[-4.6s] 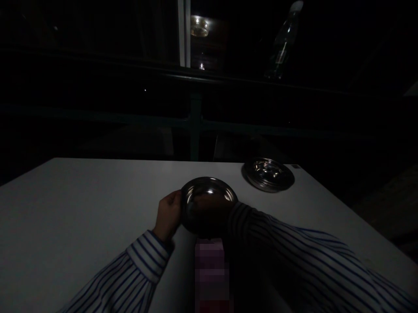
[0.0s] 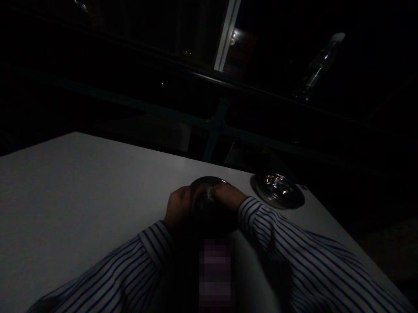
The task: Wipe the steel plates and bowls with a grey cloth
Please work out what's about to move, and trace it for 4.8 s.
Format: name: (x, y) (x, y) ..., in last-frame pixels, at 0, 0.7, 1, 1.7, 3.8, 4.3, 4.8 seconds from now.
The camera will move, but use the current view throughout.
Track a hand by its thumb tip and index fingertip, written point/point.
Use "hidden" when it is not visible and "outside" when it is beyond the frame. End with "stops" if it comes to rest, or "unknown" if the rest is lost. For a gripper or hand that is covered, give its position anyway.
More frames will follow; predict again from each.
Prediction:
grey cloth: (207, 199) hidden hidden (207, 205) (216, 214) (211, 212) (200, 202)
right hand: (210, 203)/(209, 200) (198, 207)/(195, 208) unknown

